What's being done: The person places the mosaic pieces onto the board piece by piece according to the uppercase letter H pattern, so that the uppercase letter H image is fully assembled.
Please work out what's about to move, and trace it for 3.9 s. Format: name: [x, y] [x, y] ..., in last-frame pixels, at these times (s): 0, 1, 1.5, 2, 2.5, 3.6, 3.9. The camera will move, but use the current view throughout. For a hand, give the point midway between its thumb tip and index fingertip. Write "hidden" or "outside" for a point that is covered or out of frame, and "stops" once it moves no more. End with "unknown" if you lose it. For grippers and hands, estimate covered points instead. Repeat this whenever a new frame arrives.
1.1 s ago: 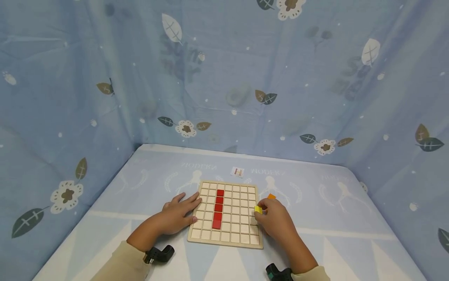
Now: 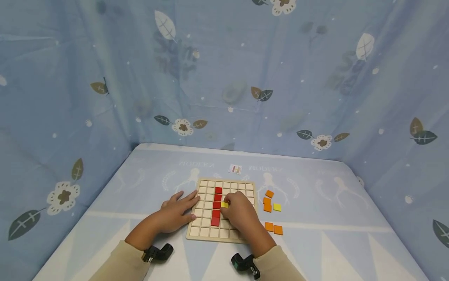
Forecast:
right hand: [221, 207] [221, 207] [222, 205] [249, 197] [271, 205] [273, 210] [272, 209]

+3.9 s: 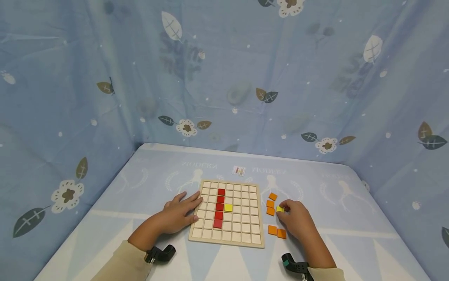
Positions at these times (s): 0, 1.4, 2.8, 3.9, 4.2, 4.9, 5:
yellow square tile: [280, 209] [236, 207] stops
orange square tile: [271, 212] [271, 212] hidden [270, 208] [270, 209] [260, 198] [256, 192]
right hand: [276, 212] [231, 209] [246, 196] [266, 212] [268, 213] [257, 200] [252, 194]

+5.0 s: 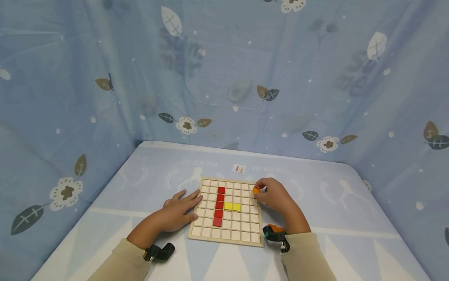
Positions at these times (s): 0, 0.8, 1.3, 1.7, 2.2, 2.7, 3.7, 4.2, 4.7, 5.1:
orange square tile: [256, 190] [245, 191] stops
orange square tile: [274, 195] [274, 195] [274, 195] [274, 195] [273, 195] [273, 196] [273, 197] [271, 196] [251, 196] [245, 200]
right hand: [252, 193] [240, 192] [239, 192] [239, 193] [249, 189] [265, 195] [270, 198] [269, 197] [249, 196] [243, 201]

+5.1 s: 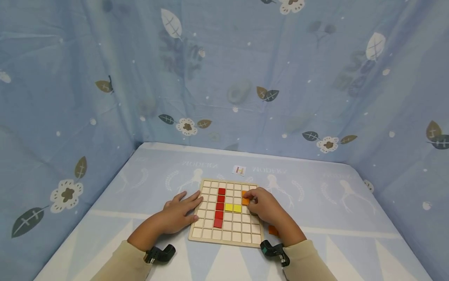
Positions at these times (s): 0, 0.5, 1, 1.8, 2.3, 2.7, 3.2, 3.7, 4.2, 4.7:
orange square tile: [270, 204] [270, 204] [270, 204] [270, 204] [271, 205] [271, 206] [272, 206] [271, 205] [261, 200] [245, 206]
right hand: [243, 201] [244, 199] [244, 202] [269, 204] [268, 207] [269, 208] [270, 208] [270, 206] [258, 201] [241, 208]

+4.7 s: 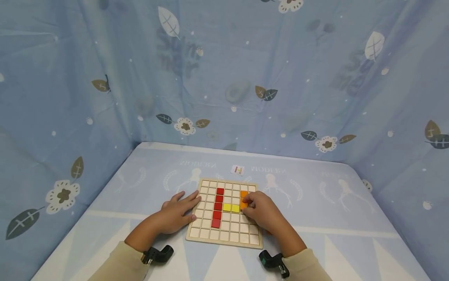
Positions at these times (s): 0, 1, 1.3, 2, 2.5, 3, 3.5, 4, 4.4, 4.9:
orange square tile: [272, 230] [272, 230] [272, 230] [272, 230] [272, 230] [272, 232] [273, 231] [267, 225] [250, 219] [243, 218]
right hand: [240, 208] [241, 211] [241, 211] [254, 209] [267, 233] [271, 236] [272, 236] [265, 229] [248, 222] [241, 221]

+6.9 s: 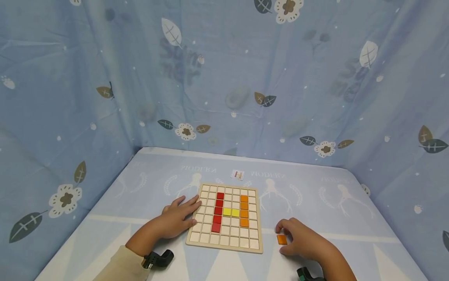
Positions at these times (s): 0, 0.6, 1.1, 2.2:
orange square tile: [282, 239] [281, 240] [279, 236] [244, 230]
right hand: [277, 245] [278, 244] [277, 240] [240, 234]

